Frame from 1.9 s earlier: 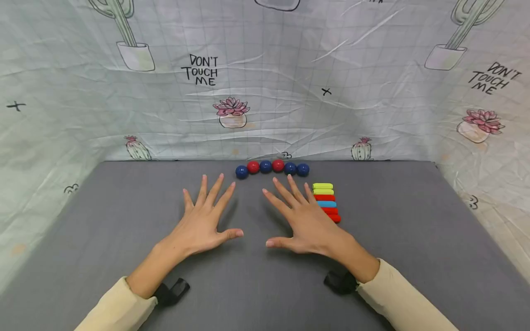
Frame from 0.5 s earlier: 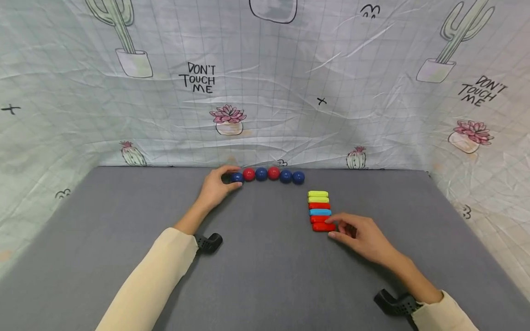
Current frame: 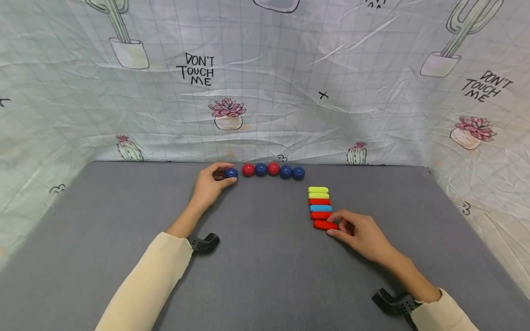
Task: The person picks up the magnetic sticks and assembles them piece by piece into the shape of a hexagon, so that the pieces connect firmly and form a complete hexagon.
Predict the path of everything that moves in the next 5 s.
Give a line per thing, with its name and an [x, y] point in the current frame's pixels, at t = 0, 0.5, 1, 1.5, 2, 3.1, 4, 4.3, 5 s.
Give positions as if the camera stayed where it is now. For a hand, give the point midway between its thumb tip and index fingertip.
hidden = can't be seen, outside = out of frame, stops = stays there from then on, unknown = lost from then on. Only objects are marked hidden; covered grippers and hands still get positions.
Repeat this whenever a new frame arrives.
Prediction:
dark blue magnetic ball: [231, 173] [225, 177] [236, 192] [237, 208] [240, 219] [246, 227] [241, 232] [236, 232] [228, 231]
red magnetic stick: [325, 225] [325, 225] [317, 219] [295, 215] [272, 218] [267, 228] [262, 229] [256, 226] [248, 221]
left hand: [233, 172] [226, 176] [236, 192] [238, 209] [244, 219] [250, 228] [254, 233] [251, 230] [247, 225]
right hand: [328, 230] [328, 229] [319, 224] [296, 219] [274, 221] [269, 229] [266, 227] [261, 225] [278, 184]

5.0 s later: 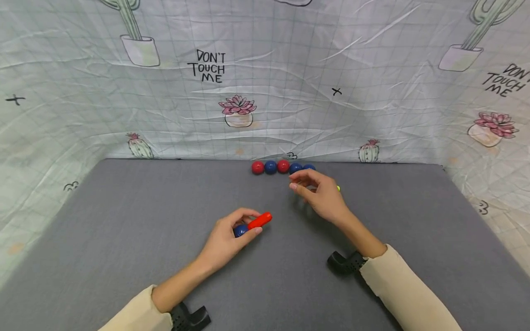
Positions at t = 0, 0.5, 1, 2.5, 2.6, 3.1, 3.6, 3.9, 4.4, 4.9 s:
dark blue magnetic ball: [240, 231] [237, 225] [237, 225] [235, 229] [235, 230] [236, 232] [244, 252] [242, 255] [241, 263] [241, 266]
red magnetic stick: [260, 221] [256, 217] [255, 217] [254, 221] [254, 221] [254, 223] [256, 234] [254, 236] [251, 242] [249, 246]
dark blue magnetic ball: [309, 167] [309, 167] [308, 170] [283, 194] [278, 200] [271, 211] [268, 216] [265, 217] [260, 220] [257, 222]
right hand: [289, 183] [307, 167] [306, 169] [283, 194] [278, 200] [271, 210] [269, 214] [268, 216] [263, 219] [291, 214]

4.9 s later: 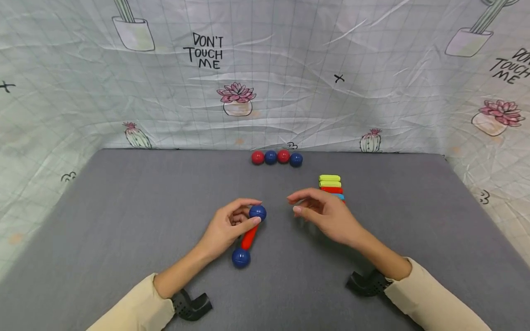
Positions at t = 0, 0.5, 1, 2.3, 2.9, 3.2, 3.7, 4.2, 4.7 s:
dark blue magnetic ball: [241, 257] [243, 258] [244, 260] [245, 260] [246, 260] [246, 260] [246, 260] [252, 262] [261, 264]
red magnetic stick: [334, 205] [334, 205] [331, 204] [327, 207] [300, 204] [288, 206] [275, 211] [270, 209] [263, 206]
right hand: [291, 206] [338, 203] [338, 204] [331, 209] [303, 207] [292, 208] [279, 210] [275, 207] [267, 201]

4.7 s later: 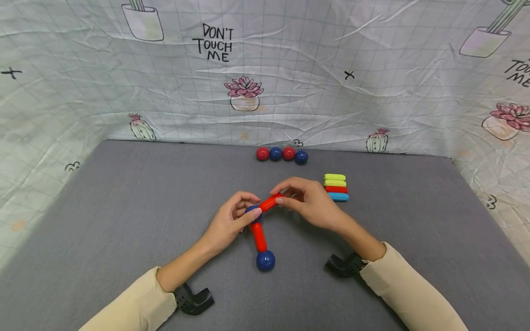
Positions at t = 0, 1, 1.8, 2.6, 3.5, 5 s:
dark blue magnetic ball: [265, 261] [267, 263] [268, 264] [268, 264] [268, 264] [281, 269]
red magnetic stick: [259, 237] [256, 242] [256, 243] [255, 243] [256, 243] [265, 252]
dark blue magnetic ball: [253, 213] [246, 221] [246, 224] [246, 225] [247, 225] [249, 238]
red magnetic stick: [270, 202] [259, 204] [258, 204] [258, 204] [257, 204] [256, 214]
dark blue magnetic ball: [301, 157] [301, 157] [301, 157] [299, 164] [273, 187] [264, 193]
left hand: [257, 207] [256, 207] [257, 207] [257, 207] [257, 207] [265, 217]
right hand: [273, 198] [269, 188] [294, 155] [295, 161] [272, 185] [262, 192]

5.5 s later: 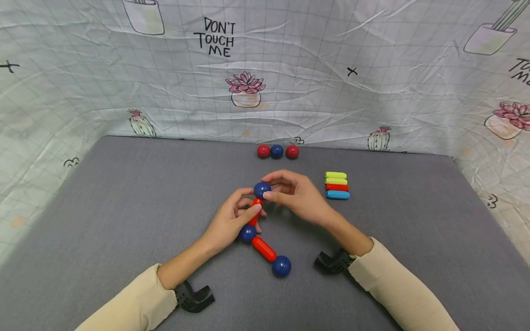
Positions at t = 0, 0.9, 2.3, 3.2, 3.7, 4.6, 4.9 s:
dark blue magnetic ball: [263, 190] [252, 194] stops
light blue magnetic stick: [338, 195] [338, 195] [336, 195] [337, 199] [328, 195] [286, 188] [277, 191]
left hand: [259, 200] [251, 193] stops
right hand: [263, 189] [279, 187] [344, 197] [340, 202] [328, 196] [288, 191] [279, 193]

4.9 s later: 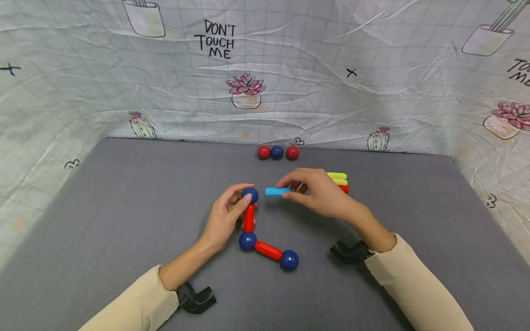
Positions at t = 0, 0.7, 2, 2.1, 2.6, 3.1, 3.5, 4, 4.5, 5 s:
dark blue magnetic ball: [248, 241] [248, 241] [251, 252] stops
red magnetic stick: [249, 219] [248, 218] [246, 229] [245, 232] stops
dark blue magnetic ball: [250, 196] [250, 196] [244, 208] [243, 211] [237, 211] [239, 214] stops
light blue magnetic stick: [277, 191] [271, 189] [253, 189] [251, 190] stops
red magnetic ball: [292, 153] [292, 153] [292, 153] [292, 153] [292, 153] [292, 153] [291, 159] [285, 157] [274, 163] [263, 172]
right hand: [279, 194] [272, 191] [256, 182] [254, 184] [280, 157] [287, 152] [288, 156] [283, 155] [270, 162] [259, 173]

